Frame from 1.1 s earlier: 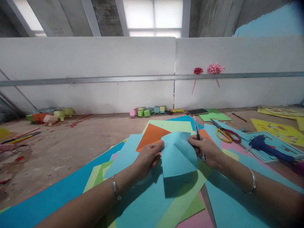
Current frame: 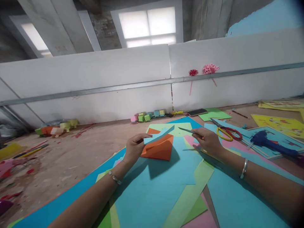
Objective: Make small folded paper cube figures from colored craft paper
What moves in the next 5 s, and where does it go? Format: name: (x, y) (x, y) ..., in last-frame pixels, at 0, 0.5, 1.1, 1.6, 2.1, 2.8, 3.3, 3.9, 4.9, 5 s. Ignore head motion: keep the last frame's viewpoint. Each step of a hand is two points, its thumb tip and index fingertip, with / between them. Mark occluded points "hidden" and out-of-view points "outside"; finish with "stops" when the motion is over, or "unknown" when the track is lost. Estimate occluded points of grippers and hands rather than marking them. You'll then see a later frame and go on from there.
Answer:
light blue paper square: (159, 135) (159, 139) (160, 141) (163, 152) (159, 157) (159, 165) stops
slim silver craft knife: (191, 132) (194, 135) (190, 141) (186, 151) (188, 158) (188, 161) (188, 165) (181, 171) (165, 181) (166, 181)
left hand: (151, 139)/(150, 138) (151, 141)/(150, 141) (148, 143)/(153, 143) (152, 144)/(158, 142) (169, 168)/(176, 160) (170, 175)/(179, 162) stops
right hand: (193, 134)/(190, 133) (193, 134)/(189, 134) (189, 140)/(185, 138) (188, 148)/(183, 149) (191, 154)/(184, 158) (195, 157)/(187, 164) (196, 162)/(190, 169) (188, 171)/(187, 176) (168, 184)/(168, 186) (169, 185)/(168, 186)

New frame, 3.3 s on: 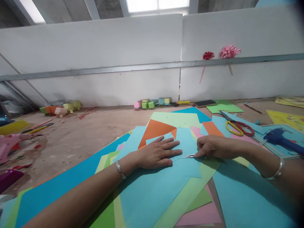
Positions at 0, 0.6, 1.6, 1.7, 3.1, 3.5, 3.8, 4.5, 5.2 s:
orange paper square with diagonal crease: (157, 131) (157, 131) (157, 131) (157, 131) (148, 119) (153, 122) (159, 130) (160, 149) (155, 139)
slim silver craft knife: (193, 156) (185, 161) (169, 169) (169, 169) (184, 135) (191, 128) (195, 126) (187, 134) (183, 144)
left hand: (174, 165)/(183, 152) (173, 165)/(182, 153) (173, 163)/(181, 153) (173, 163)/(181, 152) (138, 118)/(137, 119) (145, 120)/(139, 117) (150, 125)/(150, 125) (154, 134)/(152, 135) (162, 143)/(166, 143)
right hand: (202, 154)/(195, 161) (193, 162)/(191, 166) (172, 172)/(171, 174) (172, 174)/(171, 174) (193, 137)/(184, 135) (197, 131)/(189, 127) (199, 129)/(193, 124) (197, 131)/(187, 132) (192, 139)/(184, 141)

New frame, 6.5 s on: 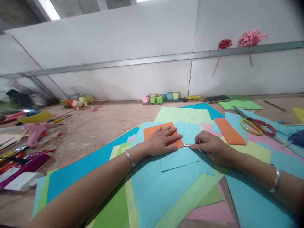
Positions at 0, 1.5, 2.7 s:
slim silver craft knife: (192, 146) (175, 154) (162, 158)
right hand: (199, 145)/(188, 148) (183, 155)/(171, 156) (164, 160)/(153, 161)

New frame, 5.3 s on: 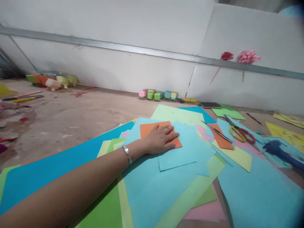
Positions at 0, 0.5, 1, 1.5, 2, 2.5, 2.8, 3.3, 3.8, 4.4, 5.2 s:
orange paper square with diagonal crease: (161, 134) (161, 136) (173, 142) (178, 142) (177, 148) (181, 155) (190, 168) (192, 174) (193, 176) (198, 181) (202, 153)
left hand: (176, 145)/(179, 136) (162, 118)/(166, 120) (159, 114)/(163, 118) (164, 123)/(162, 117) (170, 132)/(166, 126) (186, 141)/(184, 139) (199, 153)/(190, 167) (196, 172)/(194, 161) (197, 160)/(188, 164) (201, 167)/(190, 171) (190, 151)/(183, 159)

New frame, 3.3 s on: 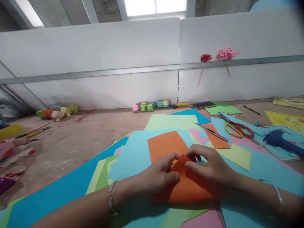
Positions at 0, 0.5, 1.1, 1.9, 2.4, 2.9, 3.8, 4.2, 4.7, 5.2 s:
orange paper square with diagonal crease: (185, 182) (186, 183) (190, 188) (194, 157) (186, 146) (185, 148) (185, 150) (183, 150) (183, 150) (180, 148)
left hand: (183, 179)/(183, 167) (183, 166)/(176, 172) (187, 173)/(178, 179) (177, 157)/(173, 167) (163, 140)/(160, 149) (161, 144)/(155, 150) (168, 153)/(175, 154) (177, 159)/(175, 160) (183, 162)/(184, 165) (189, 164)/(191, 166)
right hand: (186, 161)/(187, 161) (187, 162)/(191, 169) (188, 162)/(192, 171) (195, 139)/(200, 146) (186, 132)/(191, 137) (185, 136)/(187, 142) (185, 139)/(187, 143) (185, 139)/(186, 142) (184, 138)/(185, 141) (185, 139)/(184, 141)

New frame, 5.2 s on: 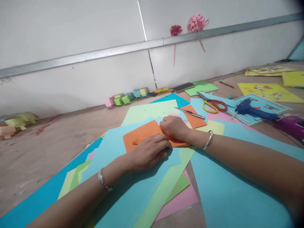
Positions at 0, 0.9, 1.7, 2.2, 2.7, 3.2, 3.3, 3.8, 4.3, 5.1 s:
orange paper square with diagonal crease: (161, 136) (159, 135) (159, 135) (157, 135) (158, 137) (158, 135) (156, 133) (141, 139) (133, 145) (137, 145)
left hand: (166, 150)/(170, 151) (184, 160)/(186, 148) (185, 164)/(186, 148) (184, 172)/(176, 152) (152, 157)/(143, 149) (130, 140)/(127, 141) (130, 138)/(122, 131) (129, 139)/(132, 147) (110, 130)/(128, 133) (124, 144)/(132, 137)
right hand: (165, 126)/(165, 128) (165, 127)/(164, 129) (163, 125)/(164, 128) (166, 125)/(164, 127) (168, 126)/(165, 129) (162, 120)/(163, 125) (161, 115)/(163, 120) (148, 122)/(156, 131) (144, 145)/(146, 148) (144, 137)/(150, 136)

